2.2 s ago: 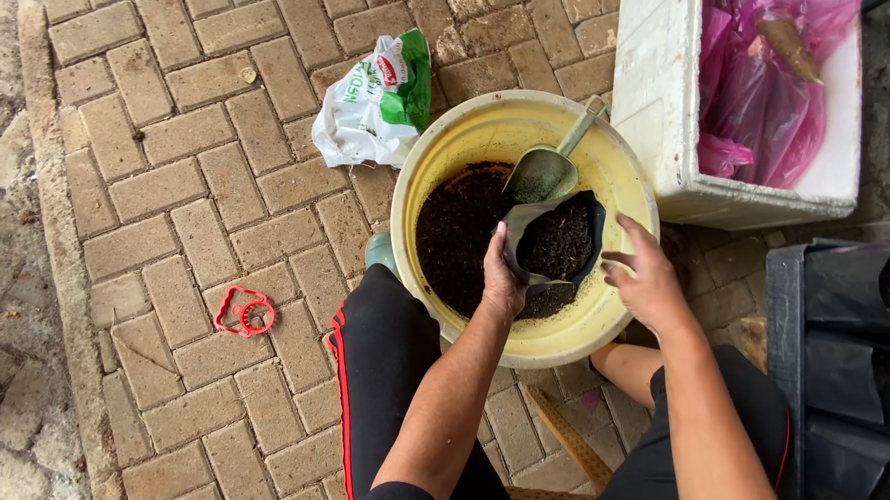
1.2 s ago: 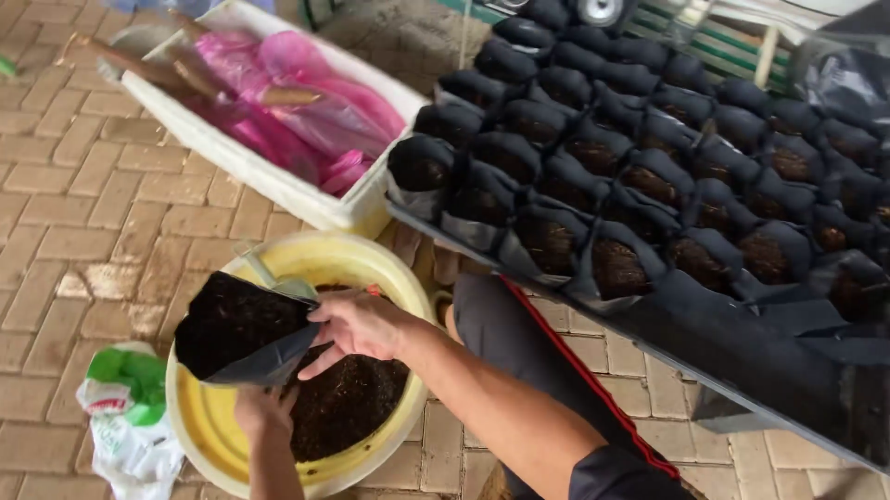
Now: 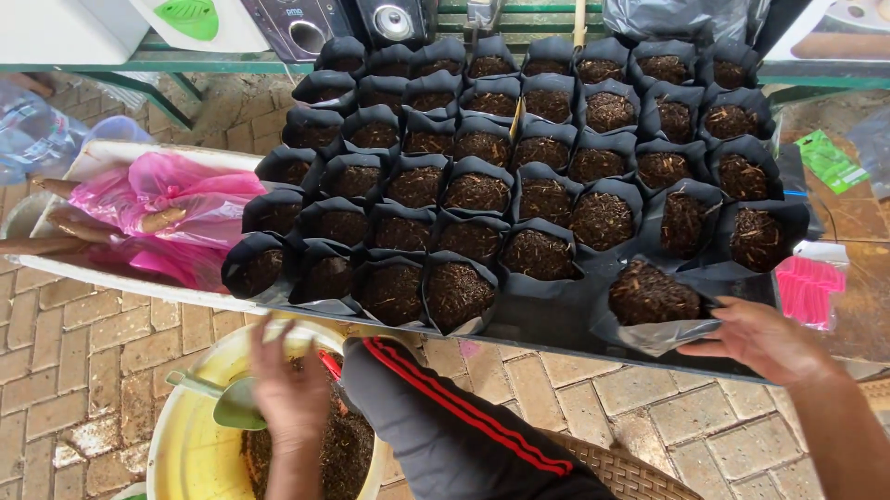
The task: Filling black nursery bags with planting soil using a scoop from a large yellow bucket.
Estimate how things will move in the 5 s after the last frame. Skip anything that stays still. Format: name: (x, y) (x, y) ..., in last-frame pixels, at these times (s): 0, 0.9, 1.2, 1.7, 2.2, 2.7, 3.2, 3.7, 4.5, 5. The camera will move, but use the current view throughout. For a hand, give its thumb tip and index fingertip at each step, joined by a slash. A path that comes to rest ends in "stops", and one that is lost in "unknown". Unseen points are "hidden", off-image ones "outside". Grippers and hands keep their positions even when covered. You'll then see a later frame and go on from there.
soil-filled black nursery bag: (654, 303) (625, 298) (630, 300) (622, 295) (613, 300) (609, 296) (612, 288) (615, 282) (602, 284) (618, 290)
left hand: (313, 342)/(299, 318) (603, 347)/(604, 329) (596, 345)/(604, 334) (597, 339)/(599, 315) (592, 363)/(582, 335) (593, 356)/(583, 333) (579, 282)/(567, 284) (575, 277)/(567, 288) (574, 279)/(566, 290) (586, 285)/(588, 252)
right hand: (713, 305)/(682, 303) (666, 300)/(662, 312) (669, 299)/(674, 301) (666, 294)/(652, 292) (610, 346)/(637, 315) (605, 345)/(628, 290) (642, 288)/(658, 301) (643, 272)/(653, 282) (630, 280)/(639, 285) (632, 336)/(650, 296)

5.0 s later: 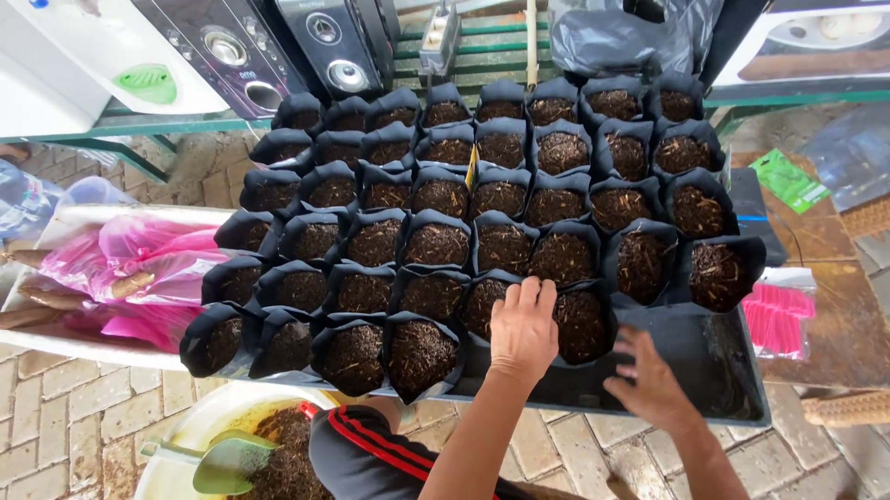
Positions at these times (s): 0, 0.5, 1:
right hand: (604, 367)/(619, 322) (559, 369)/(595, 326) (568, 368)/(601, 319)

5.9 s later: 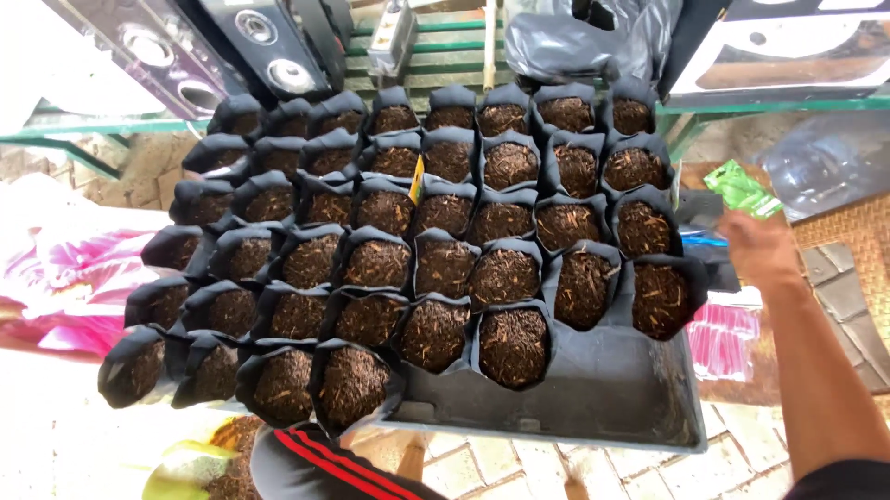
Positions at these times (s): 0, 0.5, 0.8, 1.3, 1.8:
black plastic nursery bag: (702, 215) (708, 219) (736, 218) (693, 322) (459, 424)
right hand: (725, 227)/(725, 227) (734, 214)/(729, 213) (798, 198)/(788, 203) (750, 252)/(763, 256) (482, 400)/(488, 366)

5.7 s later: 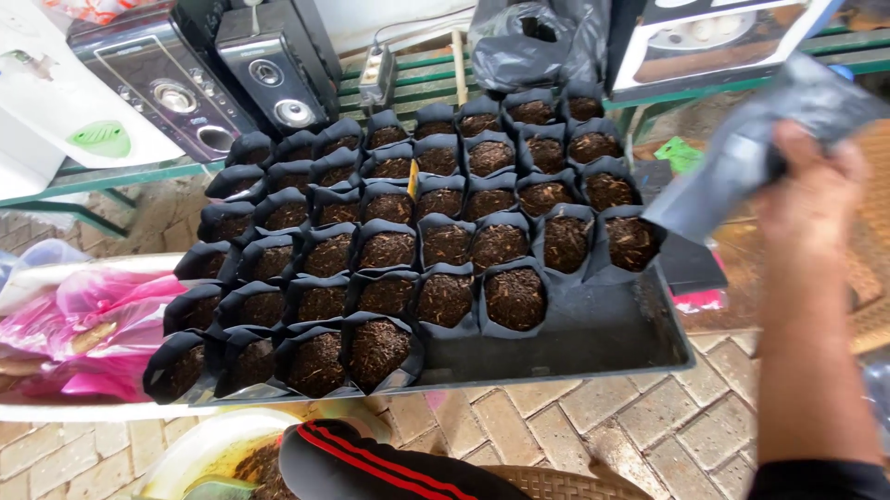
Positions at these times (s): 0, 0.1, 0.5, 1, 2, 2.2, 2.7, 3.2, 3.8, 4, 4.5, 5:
black plastic nursery bag: (751, 150) (612, 158) (249, 408) outside (315, 499) outside outside outside (310, 484) (325, 482) (316, 476) (322, 475)
right hand: (761, 135)/(781, 129) (641, 113)/(658, 120) (245, 378)/(263, 385) (299, 445)/(305, 431) (326, 473)/(334, 476) (328, 470)/(340, 470) (334, 477)/(345, 476) (329, 477)/(329, 472) (370, 460)/(368, 460) (387, 449)/(382, 452) (357, 490)/(353, 482) (369, 491)/(367, 479)

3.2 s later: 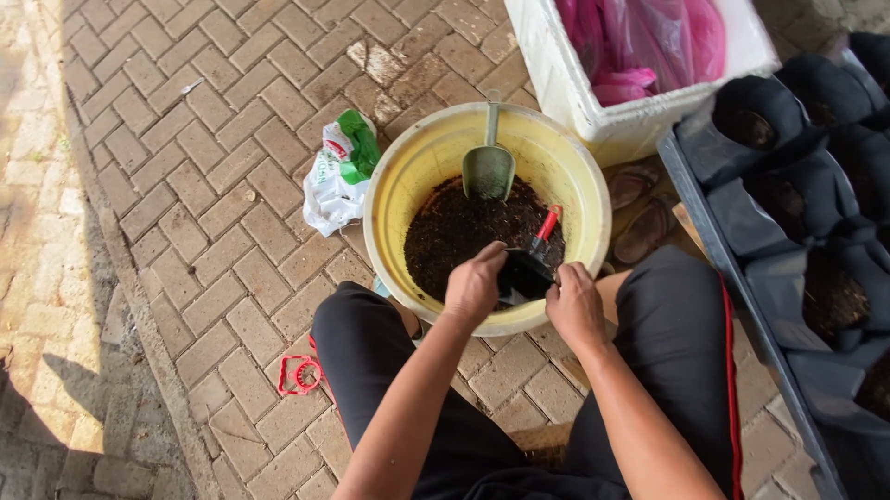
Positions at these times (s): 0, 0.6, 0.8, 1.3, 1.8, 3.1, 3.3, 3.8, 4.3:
black plastic nursery bag: (523, 276) (518, 246) (520, 256) (532, 255) (529, 255) (504, 293) (507, 296) (502, 289) (508, 267)
left hand: (492, 270)/(507, 251) (513, 284)/(526, 263) (505, 291)/(510, 279) (497, 274)/(502, 263) (500, 264)/(518, 239) (455, 248)/(470, 263) (457, 253)/(473, 264) (458, 261)/(467, 271) (464, 253)/(477, 262)
right hand: (553, 284)/(557, 281) (535, 280)/(534, 276) (546, 290)/(540, 284) (525, 292)/(526, 283) (515, 293)/(522, 285) (516, 303)/(512, 290) (529, 311)/(525, 301) (522, 305)/(517, 296) (479, 263)/(473, 257)

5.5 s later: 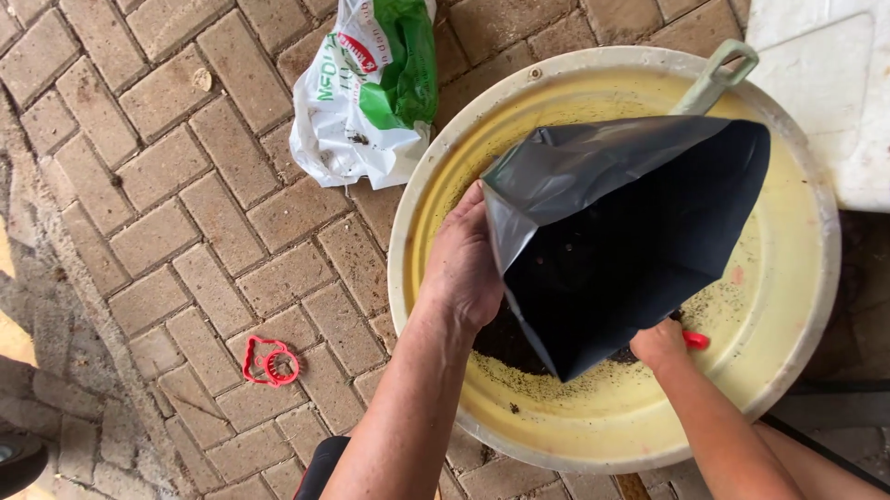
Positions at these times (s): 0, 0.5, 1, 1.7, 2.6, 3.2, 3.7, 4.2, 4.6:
black plastic nursery bag: (619, 229) (597, 219) (522, 244) (481, 248) (608, 277) (644, 276) (617, 290) (506, 176) (503, 175)
small red-handled trowel: (687, 339) hidden hidden (573, 348) (781, 367) (791, 428) (726, 314) (622, 262) (600, 284)
left hand: (497, 189)/(515, 165) (469, 203)/(488, 194) (413, 222)/(431, 221) (409, 217)/(423, 228) (523, 215)/(534, 232) (551, 243)/(571, 255) (516, 215)/(578, 235) (433, 157)/(484, 164) (425, 160)/(471, 170)
right hand: (628, 313)/(627, 293) (568, 290)/(571, 282) (516, 282)/(511, 283) (574, 339)/(555, 328) (753, 342)/(732, 346) (743, 315)/(712, 303) (763, 354)/(762, 330) (643, 264)/(644, 257) (589, 285)/(572, 271)

